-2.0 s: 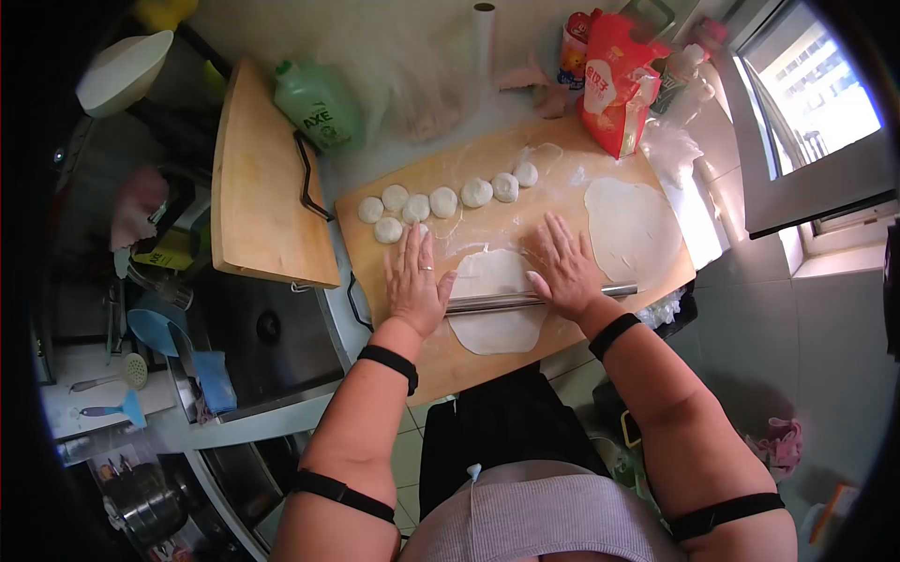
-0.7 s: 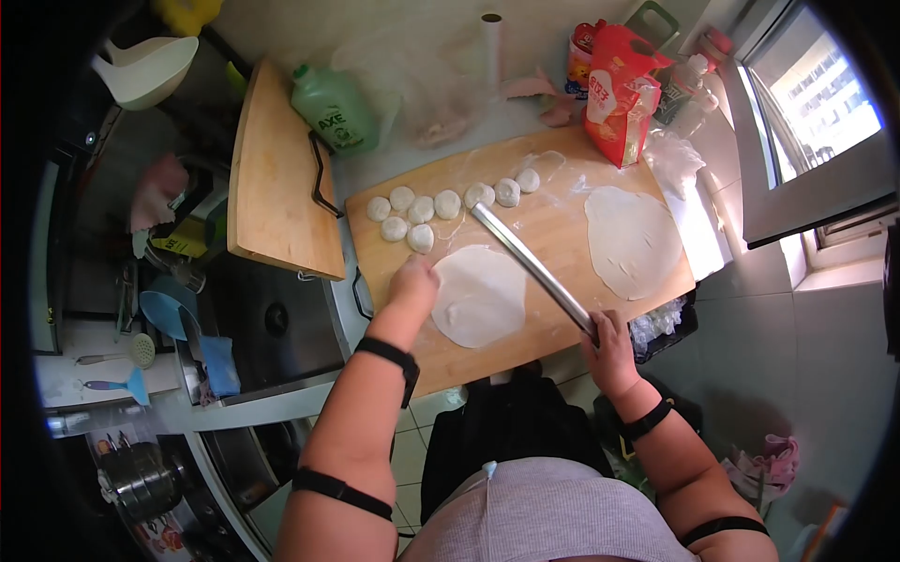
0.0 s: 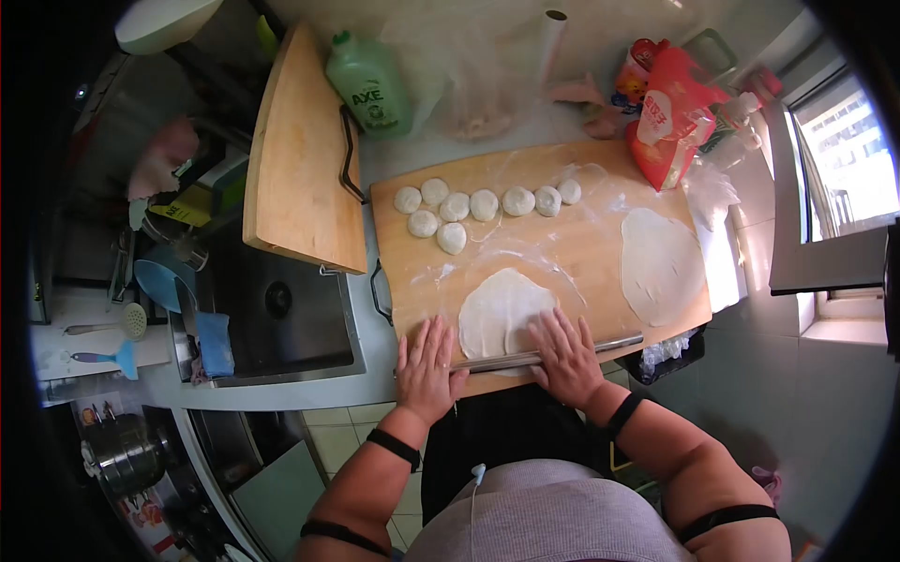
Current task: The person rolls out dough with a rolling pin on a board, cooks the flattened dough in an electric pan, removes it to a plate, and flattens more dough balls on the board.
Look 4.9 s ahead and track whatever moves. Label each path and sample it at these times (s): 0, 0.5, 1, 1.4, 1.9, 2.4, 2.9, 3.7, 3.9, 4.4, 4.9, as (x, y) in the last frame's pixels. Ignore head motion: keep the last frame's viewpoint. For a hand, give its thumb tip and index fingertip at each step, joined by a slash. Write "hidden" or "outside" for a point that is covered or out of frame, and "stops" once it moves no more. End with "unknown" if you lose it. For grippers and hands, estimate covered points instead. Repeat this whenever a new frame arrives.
steel rolling pin: (523, 360) (523, 349) (527, 330) (528, 309) (531, 319) (535, 305) (528, 366) (531, 332) (532, 316) (535, 286) (544, 281)
flat round dough sheet: (506, 318) (506, 318) (506, 318) (506, 318) (506, 318) (506, 318) (506, 318) (506, 318) (506, 318) (506, 318) (526, 321)
left hand: (462, 371)/(448, 326) (468, 371)/(447, 324) (472, 332)/(446, 285) (463, 288)/(441, 240) (462, 301)/(441, 254) (472, 358)/(470, 337) (468, 378)/(457, 338) (472, 342)/(454, 291) (471, 302)/(449, 250) (468, 250)/(446, 204) (478, 333)/(485, 314)
right hand: (537, 363)/(533, 328) (539, 359)/(553, 306) (547, 328)/(565, 278) (555, 276)/(578, 232) (565, 301)/(584, 258) (581, 326)/(575, 305) (567, 378)/(558, 355) (557, 327)/(573, 280) (558, 300)/(580, 251) (562, 262)/(581, 218) (574, 301)/(567, 279)

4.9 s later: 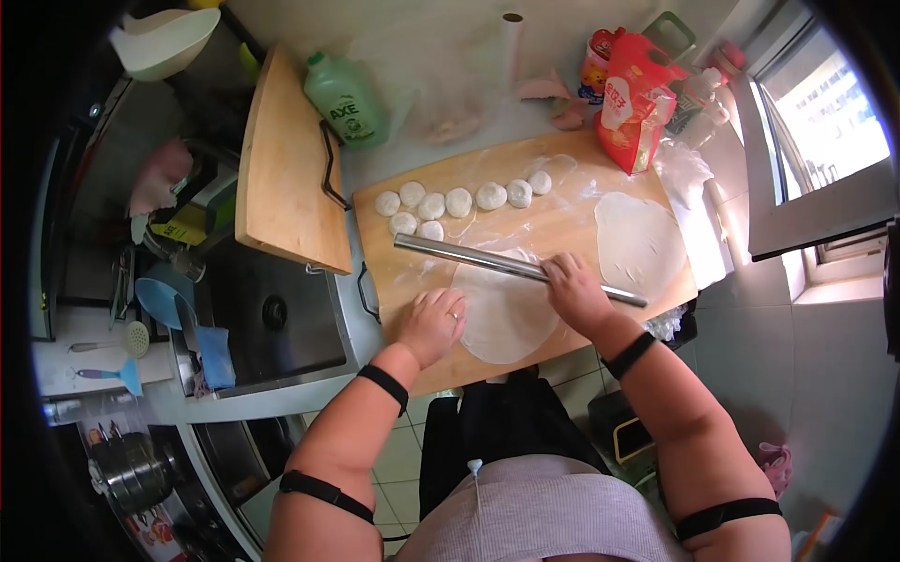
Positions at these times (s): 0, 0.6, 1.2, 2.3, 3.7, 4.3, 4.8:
steel rolling pin: (520, 268) (505, 344) (509, 337) (498, 291) (508, 323) (506, 347) (498, 286)
flat round dough sheet: (505, 308) (486, 317) (486, 317) (482, 313) (481, 298) (483, 309) (483, 281)
left hand: (461, 323)/(466, 305) (452, 353)/(433, 309) (461, 377)/(440, 330) (477, 386)/(472, 376) (499, 361)/(496, 321) (510, 393)/(496, 345) (482, 303)/(474, 261)
right hand: (551, 285)/(542, 265) (524, 349)/(512, 319) (530, 352)/(534, 302) (530, 299)/(519, 284) (502, 363)/(504, 314) (509, 395)/(507, 342) (520, 299)/(501, 273)

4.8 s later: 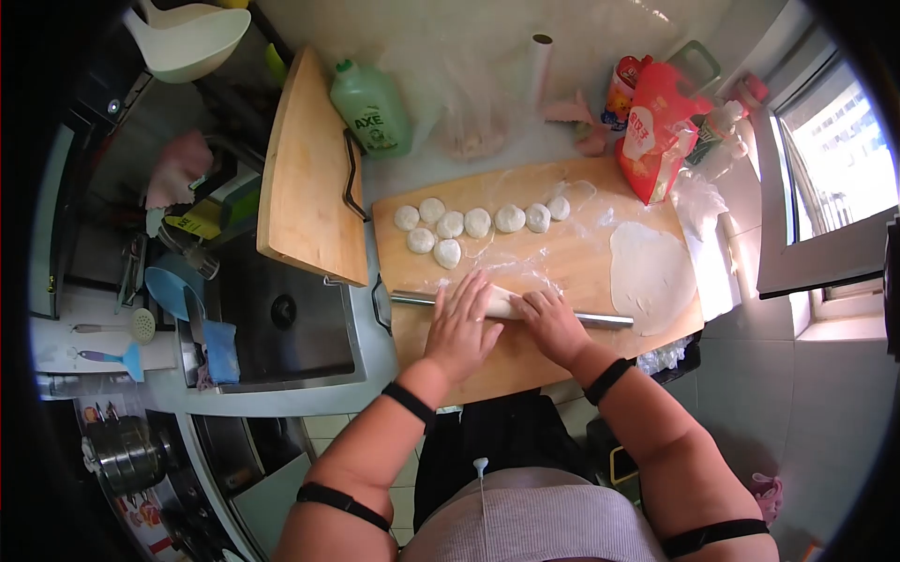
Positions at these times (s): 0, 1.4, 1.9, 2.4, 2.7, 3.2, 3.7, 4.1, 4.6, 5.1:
steel rolling pin: (512, 309) (500, 329) (495, 320) (514, 298) (551, 290) (617, 261) (621, 258) (621, 256) (634, 257) (631, 258)
flat round dough sheet: (496, 302) (523, 310) (518, 307) (471, 297) (505, 306) (507, 314) (513, 312) (520, 315) (483, 302) (517, 290)
left hand: (495, 326)/(490, 284) (463, 339)/(505, 341) (463, 340)/(499, 344) (419, 310)/(463, 298) (472, 326)/(469, 319) (488, 348)/(489, 342) (509, 354)/(519, 351) (508, 347)/(515, 309) (503, 316)/(498, 275) (538, 309)/(534, 267)
right hand: (531, 323)/(514, 297) (506, 400)/(494, 380) (522, 416)/(526, 368) (551, 420)/(556, 360) (596, 382)/(594, 344) (634, 360)/(648, 331) (631, 373)/(649, 342) (633, 375)/(651, 342) (639, 377)/(659, 346) (637, 381)/(656, 349)

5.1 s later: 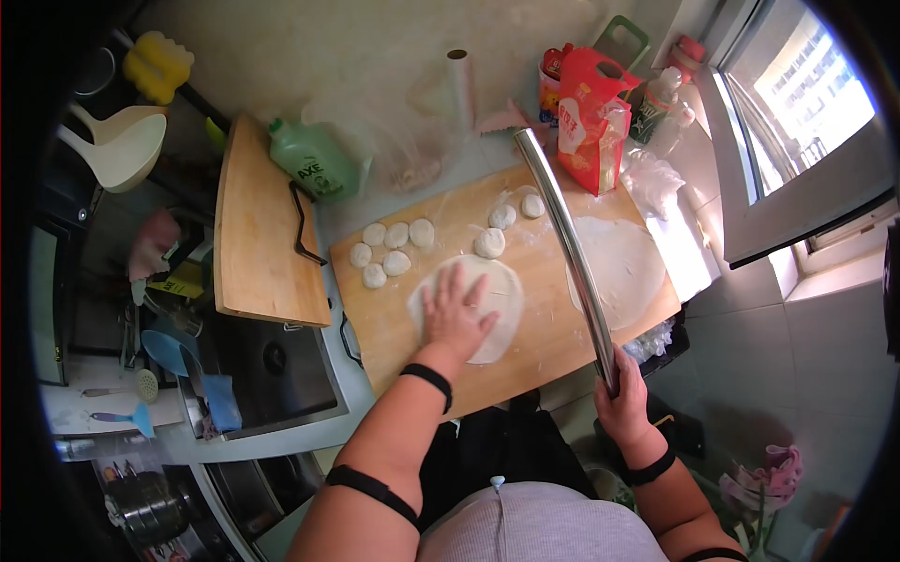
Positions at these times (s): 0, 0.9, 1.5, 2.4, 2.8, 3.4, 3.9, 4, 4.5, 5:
steel rolling pin: (574, 256) (486, 310) (463, 361) (465, 344) (468, 373) (459, 324) (486, 312) (463, 337) (449, 359) (549, 251)
flat round dough sheet: (468, 308) (459, 348) (458, 342) (457, 314) (459, 334) (454, 319) (500, 314) (488, 328) (477, 348) (454, 352)
left hand: (496, 322)/(485, 282) (421, 341)/(415, 326) (452, 400)/(447, 398) (459, 345)/(454, 311) (473, 398)/(464, 360) (453, 327)/(436, 290) (464, 376)/(475, 364) (438, 378)/(468, 375) (432, 379)/(462, 375) (403, 380)/(406, 375)
right hand: (603, 379)/(615, 345) (561, 385)/(559, 354) (543, 354)/(524, 342) (458, 351)/(458, 307) (468, 407)/(470, 356) (466, 334)/(458, 295) (518, 360)/(513, 330) (493, 386)/(481, 354) (506, 433)/(499, 393) (556, 333)/(569, 295)

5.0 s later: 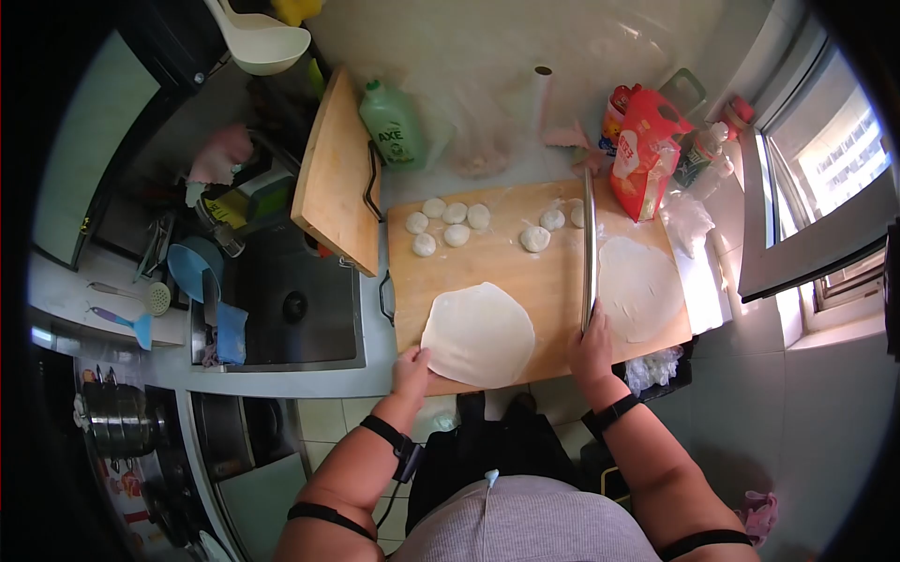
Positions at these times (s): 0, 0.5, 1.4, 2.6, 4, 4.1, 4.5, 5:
steel rolling pin: (589, 256) (593, 260) (536, 336) (538, 336) (595, 310) (600, 312) (605, 320) (597, 317)
left hand: (428, 347)/(431, 344) (481, 359)/(469, 326) (560, 305)/(557, 260) (559, 311)/(562, 268) (467, 347)/(453, 339) (468, 343)/(452, 335) (434, 339)/(430, 343) (466, 348)/(460, 339)
right hand: (581, 331)/(599, 297) (584, 333)/(605, 300) (571, 415)/(580, 397) (582, 404)/(593, 393) (604, 400)/(616, 401) stops

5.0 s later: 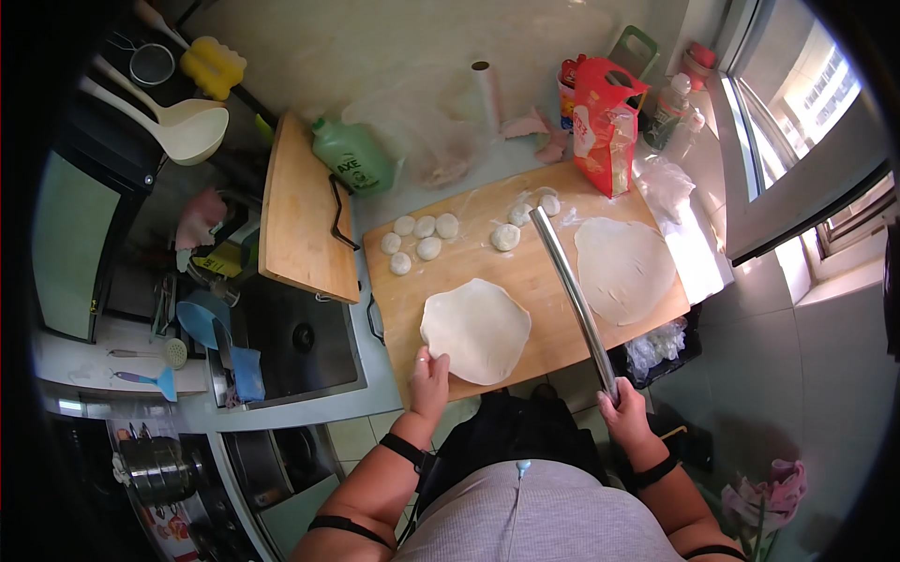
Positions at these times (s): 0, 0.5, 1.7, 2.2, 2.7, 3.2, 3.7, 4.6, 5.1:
steel rolling pin: (579, 306) (604, 305) (503, 341) (526, 307) (555, 287) (526, 334) (549, 310) (577, 295) (584, 303)
flat round dough sheet: (475, 332) (504, 304) (484, 330) (484, 330) (484, 330) (484, 330) (484, 330) (488, 323) (488, 321)
left hand: (449, 358)/(444, 349) (442, 302)/(472, 269) (505, 339)/(504, 295) (542, 278)/(544, 236) (564, 235)/(566, 195) (537, 343)/(553, 304) (577, 299)/(591, 267) (449, 346)/(436, 348) (480, 365)/(472, 349)
right hand: (599, 396)/(611, 396) (613, 397)/(623, 402) (559, 395)/(571, 387) (580, 368)/(596, 365) (593, 374)/(606, 375) (567, 408)/(582, 411) (592, 380)/(609, 374) (600, 391)/(614, 399) (601, 401)/(615, 410)

